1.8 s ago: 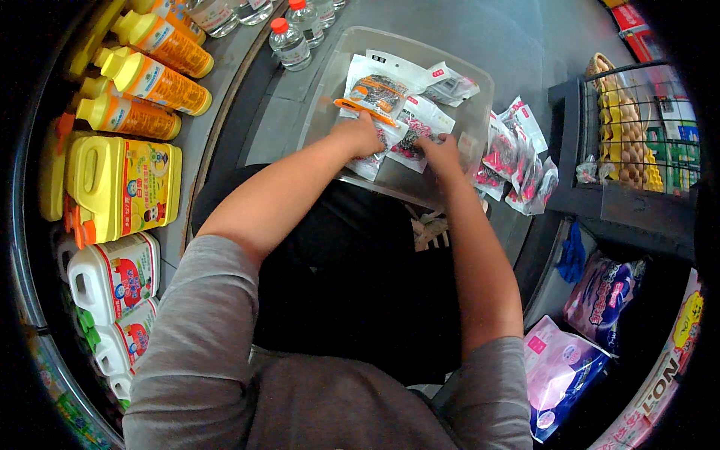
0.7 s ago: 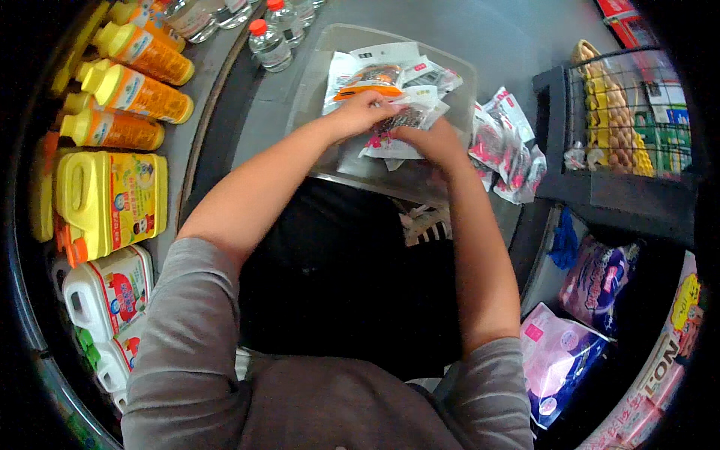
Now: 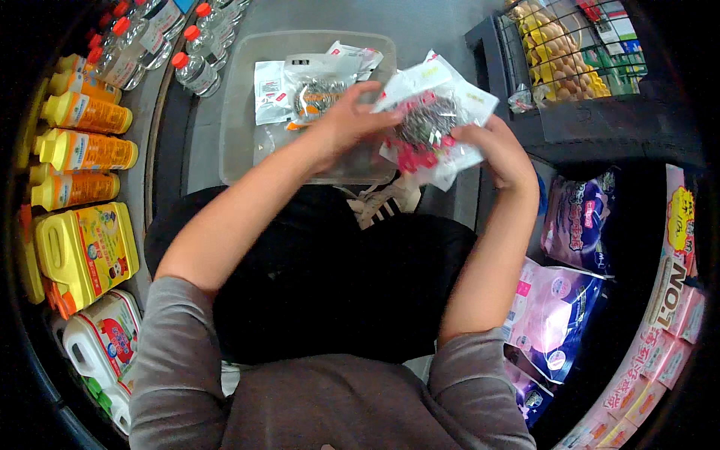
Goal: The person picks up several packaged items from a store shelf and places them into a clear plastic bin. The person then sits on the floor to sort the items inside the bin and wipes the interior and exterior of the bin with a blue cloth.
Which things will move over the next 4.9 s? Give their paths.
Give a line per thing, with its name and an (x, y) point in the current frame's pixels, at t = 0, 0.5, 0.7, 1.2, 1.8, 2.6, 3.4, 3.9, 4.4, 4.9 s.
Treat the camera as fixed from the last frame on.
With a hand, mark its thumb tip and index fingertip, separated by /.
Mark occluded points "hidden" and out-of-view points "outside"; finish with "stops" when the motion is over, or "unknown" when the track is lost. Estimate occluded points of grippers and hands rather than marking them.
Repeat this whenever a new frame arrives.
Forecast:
orange steel scourer packet: (319, 90) (319, 90) (319, 90) (319, 90) (329, 116) (334, 145) stops
pink and white scourer packets: (433, 121) (474, 182) (470, 182) (447, 177) (447, 177) (447, 177) (447, 177) (447, 177) hidden hidden
white-backed scourer packets: (356, 60) (356, 60) (356, 60) (356, 60) (356, 60) (322, 81) (307, 50) (440, 91) (474, 193) (455, 178)
left hand: (398, 116)/(386, 97) (467, 189)/(459, 162) (457, 195)/(443, 153) (446, 156)/(450, 150) (307, 102)/(286, 94) (302, 97)/(276, 92) (328, 50)/(334, 49) (410, 115)/(385, 56) (467, 195)/(460, 164) (363, 119)/(362, 103)
right hand: (455, 131)/(449, 113) (484, 192)/(481, 183) (477, 194)/(474, 190) (492, 184)/(498, 172) (341, 110)/(351, 75) (352, 76)/(359, 53) (322, 79)/(339, 30) (466, 100)/(467, 76) (485, 185)/(491, 174) (486, 175)/(510, 154)

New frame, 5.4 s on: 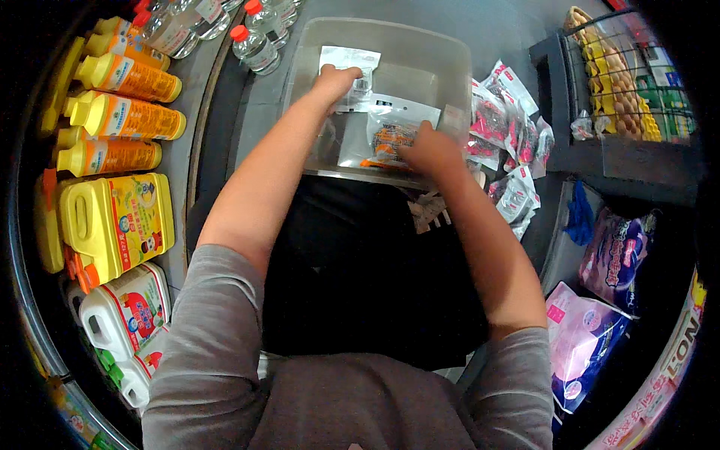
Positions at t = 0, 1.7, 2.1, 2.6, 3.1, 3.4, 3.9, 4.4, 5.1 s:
clear plastic bin: (378, 101) (378, 101) (378, 101) (378, 101) (378, 101) (375, 102) (383, 79) (392, 31) (388, 33)
orange steel scourer packet: (396, 135) (405, 102) (457, 81) (569, 196) (508, 230) stops
single pink and white scourer packet: (350, 78) (353, 79) (410, 80) (544, 169) (532, 208) stops
left hand: (362, 73)/(343, 73) (341, 67)/(335, 55) (399, 71)/(408, 50) (544, 200)/(544, 180) (469, 185)/(465, 179) (299, 75)/(289, 77) (298, 94)/(292, 100) (302, 87)/(294, 67) (304, 92)/(296, 75)
right hand: (401, 154)/(424, 132) (431, 99)/(434, 96) (480, 72)/(465, 75) (585, 184)/(579, 180) (547, 198)/(561, 188) (472, 155)/(477, 152) (466, 118)/(467, 121) (472, 90)/(483, 102) (463, 94)/(473, 102)

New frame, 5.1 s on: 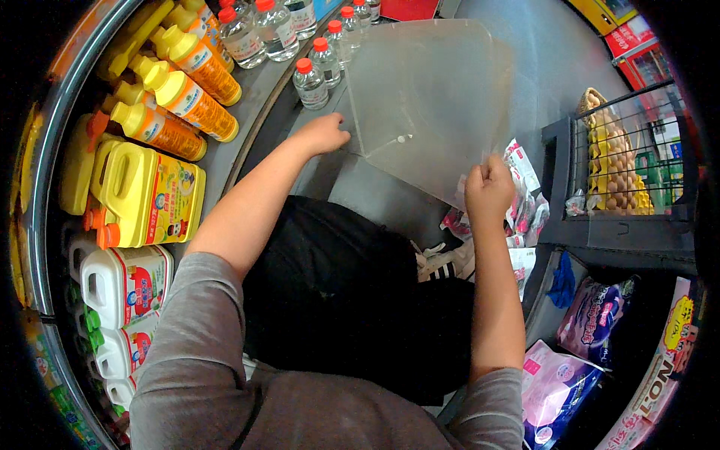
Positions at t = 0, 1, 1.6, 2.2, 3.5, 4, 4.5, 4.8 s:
clear plastic bin: (430, 103) (434, 107) (458, 106) (480, 106) hidden (408, 53) (410, 55) (411, 71)
left hand: (345, 136)/(339, 119) (349, 144)/(345, 135) (362, 143)/(357, 133) (435, 110)/(436, 116) unknown
right hand: (479, 168)/(486, 175) (477, 169)/(485, 177) (464, 166)/(475, 179) (392, 189)/(402, 175) (392, 210)/(399, 204) stops

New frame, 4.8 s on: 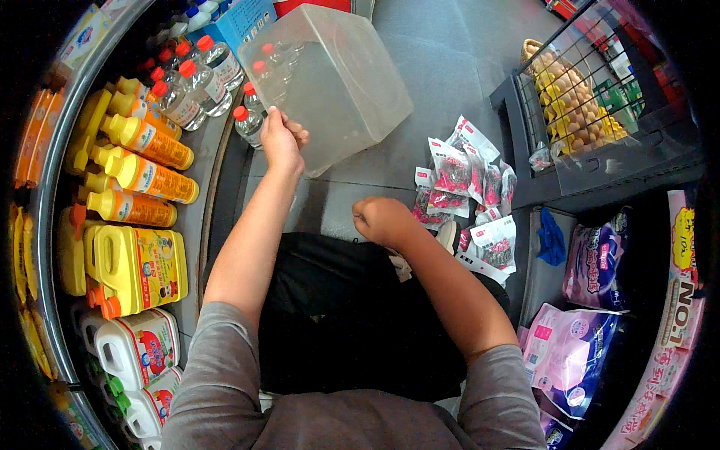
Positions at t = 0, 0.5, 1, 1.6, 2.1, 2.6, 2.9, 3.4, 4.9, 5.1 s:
clear plastic bin: (326, 90) (316, 74) (350, 86) (377, 89) (383, 92) (369, 93) (365, 111) (379, 119) (345, 127) (346, 129)
blue cloth: (550, 238) (550, 238) (550, 238) (550, 238) (550, 238) (550, 238) (550, 238) hidden (547, 231) (520, 232)
left hand: (268, 109)/(283, 119) (259, 100)/(274, 112) (316, 93)/(310, 104) (379, 161)/(380, 153) (407, 195)/(400, 180) (226, 86)/(259, 66) (243, 109)/(266, 97) (246, 109)/(276, 94) (207, 101)/(247, 85) (197, 102)/(237, 84)
right hand: (358, 221)/(363, 216) (360, 218)/(362, 215) (418, 161)/(418, 155) (417, 141)/(408, 141) (421, 164)/(421, 147) (445, 140)/(487, 107) (445, 141)/(484, 110) (488, 136)/(474, 119) (572, 216)/(572, 202) (555, 211)/(550, 187)

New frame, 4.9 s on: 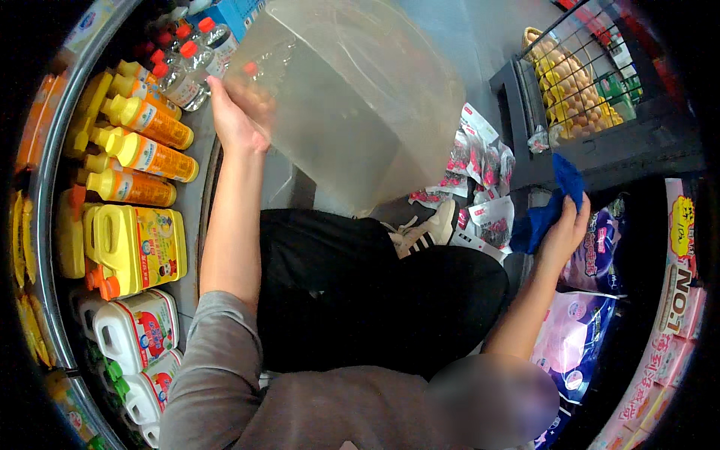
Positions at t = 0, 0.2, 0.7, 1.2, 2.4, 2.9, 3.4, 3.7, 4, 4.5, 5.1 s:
clear plastic bin: (347, 103) (347, 105) (352, 119) (358, 127) (351, 149) (337, 111) (334, 142) (331, 127) (335, 111) (338, 138) (308, 116)
blue cloth: (546, 210) (519, 210) (406, 175) (439, 74) (467, 54) (362, 119) (450, 108) (411, 91) (353, 149) (444, 107) (395, 114)
left hand: (210, 78)/(250, 62) (200, 78)/(240, 60) (217, 80)/(248, 108) (222, 92)/(263, 136) (184, 85)/(243, 58) (170, 94)/(213, 61) (176, 93)/(218, 66) (179, 86)/(218, 70) (170, 90)/(208, 62) (175, 97)/(222, 71) (162, 98)/(186, 110)
right hand: (570, 196)/(570, 184) (554, 190)/(548, 168) (403, 193)/(411, 150) (439, 90)/(443, 38) (463, 72)/(466, 65) (356, 159)/(359, 93) (446, 115)/(445, 99) (413, 127)/(417, 104) (344, 210)/(357, 136) (439, 113)/(447, 88) (411, 143)/(410, 118)

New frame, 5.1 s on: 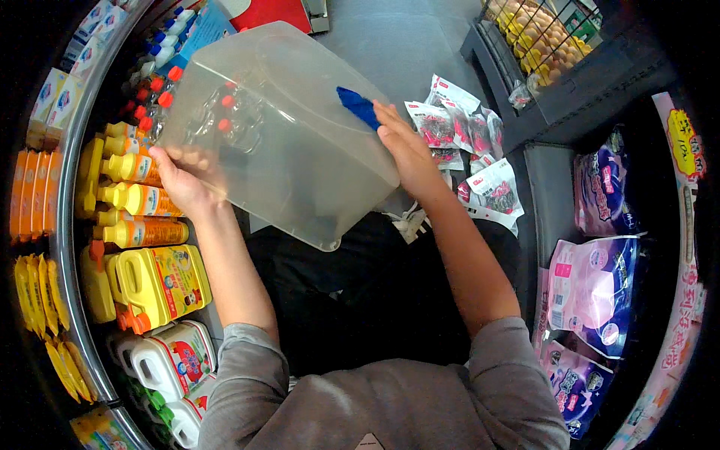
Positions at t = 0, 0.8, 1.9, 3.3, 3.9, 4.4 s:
clear plastic bin: (281, 133) (298, 134) (311, 183) (317, 158) (302, 177) (303, 183)
blue cloth: (359, 108) (391, 119) (288, 74) (336, 164) (305, 158) (322, 193)
left hand: (149, 152)/(173, 156) (182, 142)/(213, 139) (218, 108)/(252, 130) (225, 114)/(257, 126) (235, 115)/(268, 138) (242, 127)/(283, 153)
right hand: (381, 131)/(377, 108) (395, 163)/(387, 126) (301, 78)/(271, 57) (331, 149)/(285, 134) (314, 180)/(275, 156) (310, 146)/(274, 119)

